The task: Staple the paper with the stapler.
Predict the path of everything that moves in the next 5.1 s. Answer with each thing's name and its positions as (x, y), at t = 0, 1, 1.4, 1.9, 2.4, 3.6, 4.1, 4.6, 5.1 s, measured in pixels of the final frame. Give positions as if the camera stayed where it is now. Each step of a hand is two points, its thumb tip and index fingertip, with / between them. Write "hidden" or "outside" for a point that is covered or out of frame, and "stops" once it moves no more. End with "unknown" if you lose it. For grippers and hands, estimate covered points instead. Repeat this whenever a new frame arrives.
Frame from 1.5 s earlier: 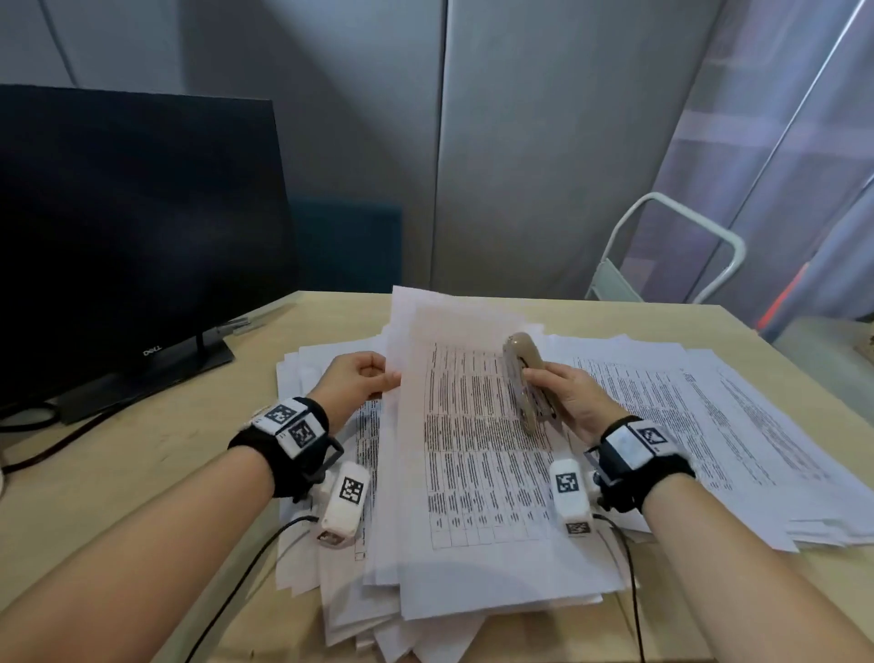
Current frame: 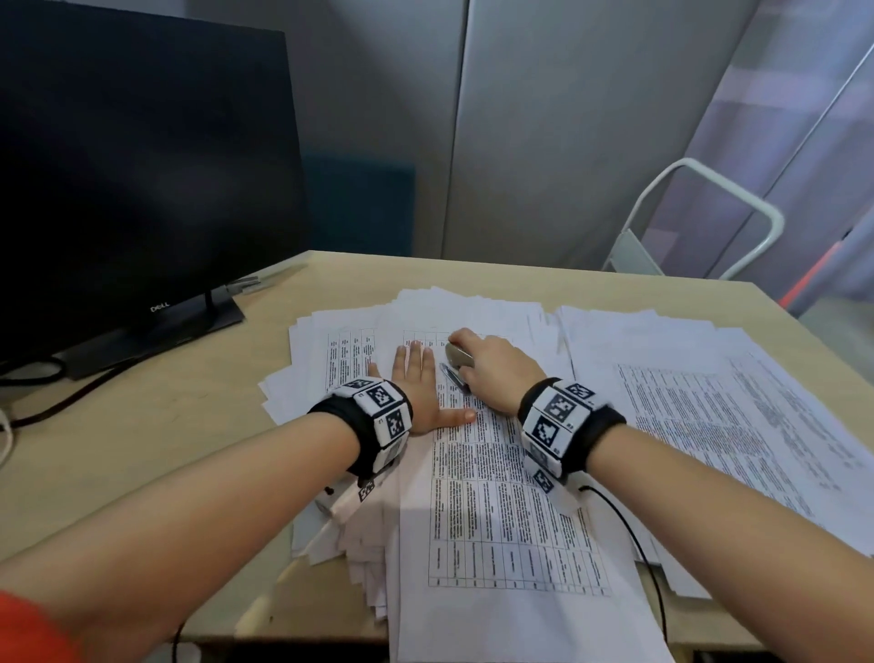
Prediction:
beige metal stapler: (459, 364) (419, 347) (523, 342) (528, 342) (529, 338) (691, 386) (564, 354) (667, 379) (541, 333)
printed paper sheets: (508, 499) (505, 486) (505, 486) (507, 483) (494, 472) (676, 438) (707, 382) hidden hidden
printed paper sheets: hidden hidden hidden hidden hidden (496, 477) (519, 393) (647, 406) (675, 411)
printed paper sheets: hidden hidden hidden hidden hidden hidden hidden (481, 433) (516, 476)
left hand: (472, 414)/(421, 349) (367, 366)/(367, 358) (282, 358)/(268, 360) (422, 364)/(391, 364) (432, 379)/(408, 361) (432, 403)/(397, 338) (405, 274)/(393, 272) (419, 369)/(382, 349) (479, 404)/(438, 337)
right hand: (463, 364)/(453, 341) (417, 348)/(418, 324) (528, 318)/(511, 331) (530, 333)/(518, 340) (527, 325)/(519, 340) (671, 380)/(712, 398) (551, 334)/(558, 354) (645, 369)/(691, 389) (533, 335)/(543, 319)

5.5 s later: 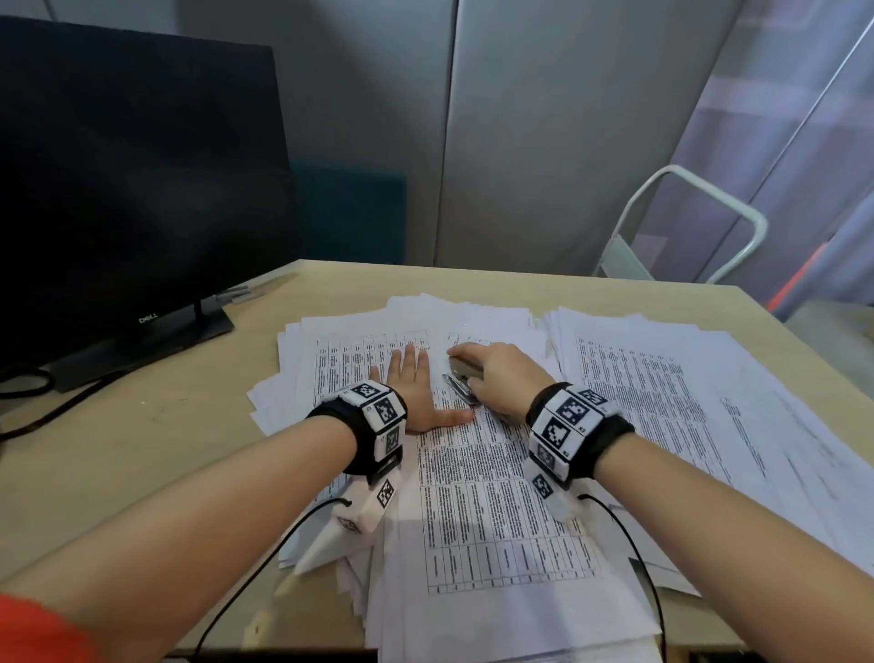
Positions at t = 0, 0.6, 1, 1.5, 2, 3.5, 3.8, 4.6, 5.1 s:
beige metal stapler: (463, 376) (440, 346) (422, 343) (494, 352) (517, 351) (636, 354) (546, 390) (571, 397) (590, 376)
printed paper sheets: (498, 485) (506, 492) (493, 478) (493, 478) (490, 474) (657, 436) (678, 402) stops
printed paper sheets: hidden hidden hidden hidden hidden (505, 469) (553, 495) (557, 497) (502, 388)
left hand: (470, 416)/(418, 351) (467, 420)/(420, 350) (437, 377)/(428, 353) (243, 394)/(225, 394) (410, 386)/(403, 377) (457, 406)/(419, 389) (493, 473)/(473, 416) (507, 463)/(478, 412) (452, 303)/(451, 305)
right hand: (477, 379)/(448, 351) (445, 346)/(444, 334) (429, 359)/(428, 314) (488, 343)/(485, 343) (514, 337)/(506, 347) (627, 346)/(635, 371) (531, 370)/(539, 393) (560, 378)/(555, 399) (591, 344)/(572, 371)

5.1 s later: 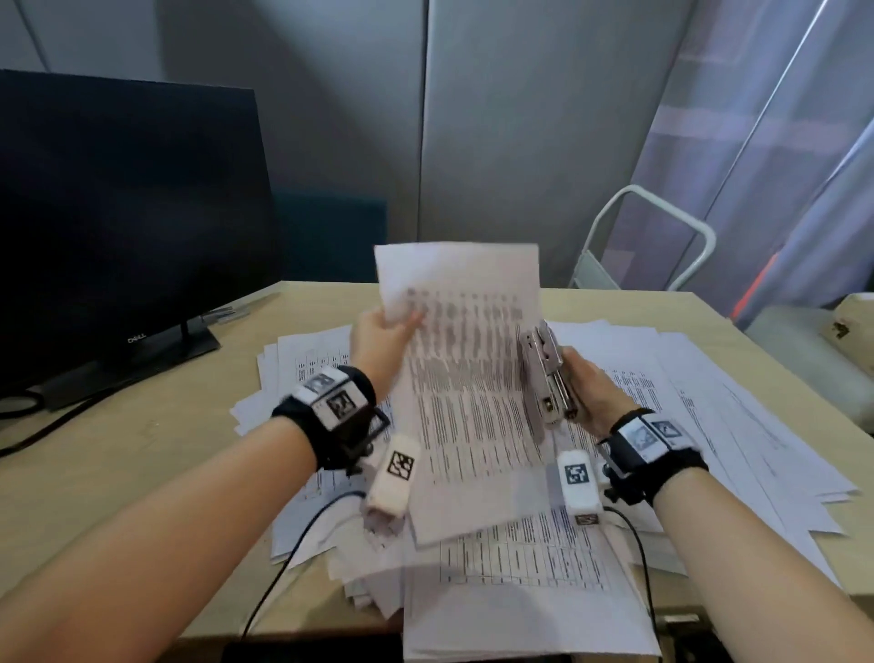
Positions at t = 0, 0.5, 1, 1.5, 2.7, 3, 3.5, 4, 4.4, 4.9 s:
beige metal stapler: (548, 372) (623, 395) (555, 352) (427, 388) (383, 375) (388, 367) (448, 371) (486, 355) (509, 356) (603, 358)
printed paper sheets: (468, 385) (581, 403) (602, 404) (602, 404) (602, 404) (602, 404) (602, 404) (602, 404) (602, 404) hidden
printed paper sheets: (519, 567) (523, 504) (474, 457) (463, 491) (456, 491) (456, 491) (440, 492) (429, 431) (451, 401) (557, 407)
left hand: (421, 311)/(420, 313) (445, 398)/(422, 400) (376, 337)/(376, 326) (426, 430)/(374, 365) (379, 399)/(382, 379) (270, 395)/(274, 397) (382, 396)/(353, 391) (368, 366)/(361, 350) (356, 349)/(363, 345) (317, 356)/(252, 348)
right hand: (547, 343)/(533, 369) (603, 369)/(634, 406) (545, 343)/(558, 356) (433, 389)/(416, 364) (392, 385)/(356, 376) (382, 363)/(369, 332) (441, 357)/(441, 370) (483, 333)/(485, 345) (503, 340)/(504, 341) (586, 338)/(614, 359)

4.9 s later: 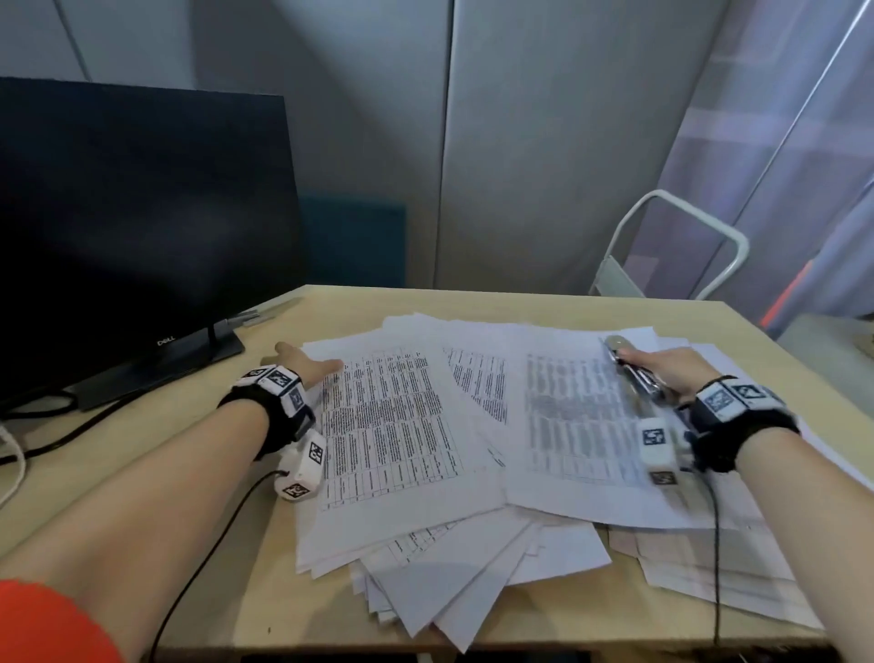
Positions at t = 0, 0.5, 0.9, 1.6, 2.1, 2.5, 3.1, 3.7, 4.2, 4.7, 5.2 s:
beige metal stapler: (634, 370) (673, 400) (587, 350) (521, 370) (452, 387) (436, 390) (455, 388) (457, 372) (513, 375) (520, 372) (570, 381)
printed paper sheets: (587, 421) (638, 436) (645, 437) stops
printed paper sheets: (389, 431) (430, 443) (464, 437) (482, 468) (491, 497) (493, 496) (493, 490) (482, 487) (478, 490) (478, 481) (495, 426)
left hand: (340, 362)/(277, 353) (378, 370)/(336, 370) (396, 323)/(406, 323) (422, 402)/(408, 400) (449, 428)/(400, 370) (448, 428)/(401, 372) (448, 417)/(400, 377) (281, 404)/(277, 403) (410, 382)/(387, 394) (427, 405)/(399, 386) (400, 359)/(399, 351)
right hand: (616, 349)/(645, 372) (662, 386)/(691, 406) (583, 328)/(593, 342) (519, 345)/(533, 369) (457, 383)/(442, 362) (443, 383)/(421, 369) (453, 365)/(429, 366) (448, 355)/(451, 348) (515, 360)/(492, 363) (522, 354)/(506, 367) (566, 371)/(566, 380)

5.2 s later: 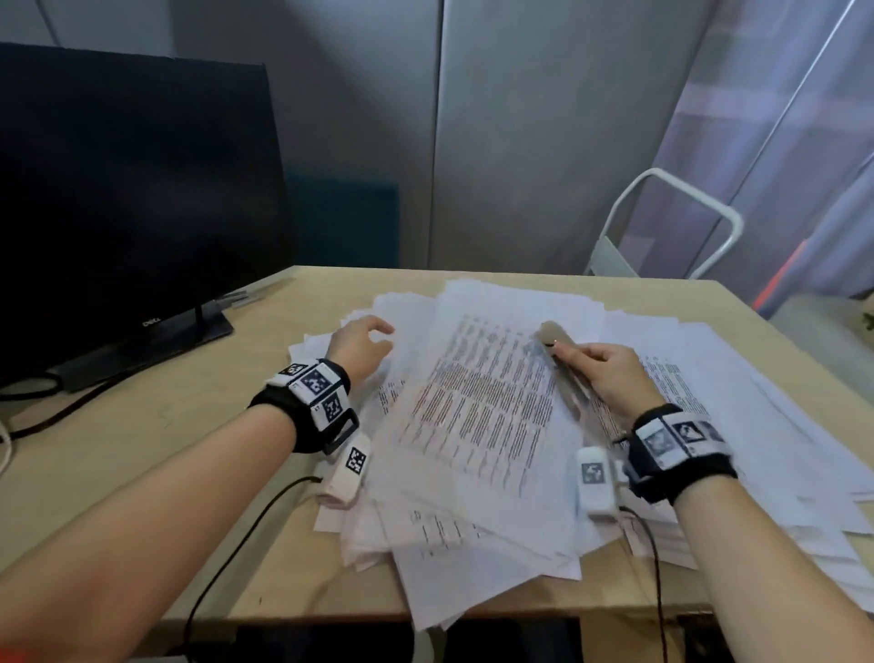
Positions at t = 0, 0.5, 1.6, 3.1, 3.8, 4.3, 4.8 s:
beige metal stapler: (560, 358) (671, 385) (437, 366) (398, 372) (469, 354) (502, 351) (505, 353)
printed paper sheets: (485, 403) (647, 429) (641, 418) stops
printed paper sheets: (457, 533) (475, 468) (491, 464) (485, 463) (485, 463) (473, 457) (471, 450)
left hand: (390, 338)/(389, 331) (366, 357)/(364, 354) (411, 362)/(384, 365) (375, 370)/(384, 364) (369, 353)/(373, 345) (384, 352)/(377, 326) (407, 390)/(402, 377)
right hand: (556, 348)/(556, 358) (659, 377)/(693, 390) (441, 354)/(424, 337) (396, 356)/(371, 352) (460, 331)/(452, 347) (509, 320)/(490, 330) (507, 318)/(490, 343)

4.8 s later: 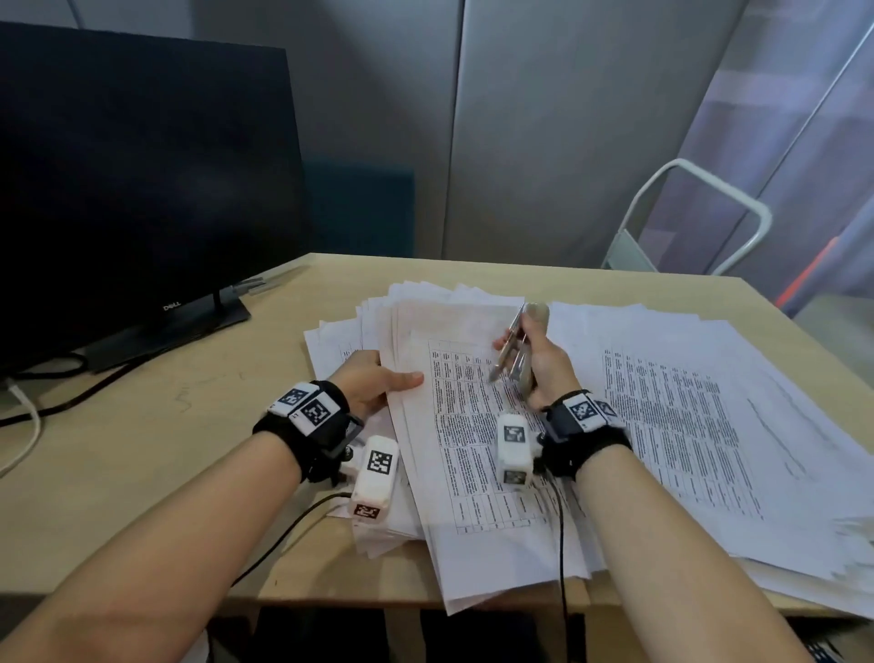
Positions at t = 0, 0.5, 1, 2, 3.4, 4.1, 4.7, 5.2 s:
beige metal stapler: (522, 347) (576, 348) (580, 357) (628, 323) (494, 362) (432, 378) (522, 356) (530, 354)
printed paper sheets: (485, 444) (510, 409) (488, 420) (681, 429) stops
left hand: (422, 382)/(417, 368) (390, 348)/(402, 350) (405, 361)/(410, 333) (445, 379)/(436, 344) (456, 397)/(448, 358) (393, 372)/(400, 367) (433, 350)/(423, 318) (436, 356)/(429, 331)
right hand: (525, 312)/(507, 337) (560, 331)/(568, 348) (568, 333)/(565, 347) (610, 325)/(646, 325) (479, 339)/(466, 338) (428, 360)/(385, 344) (521, 338)/(503, 340) (528, 334)/(509, 339)

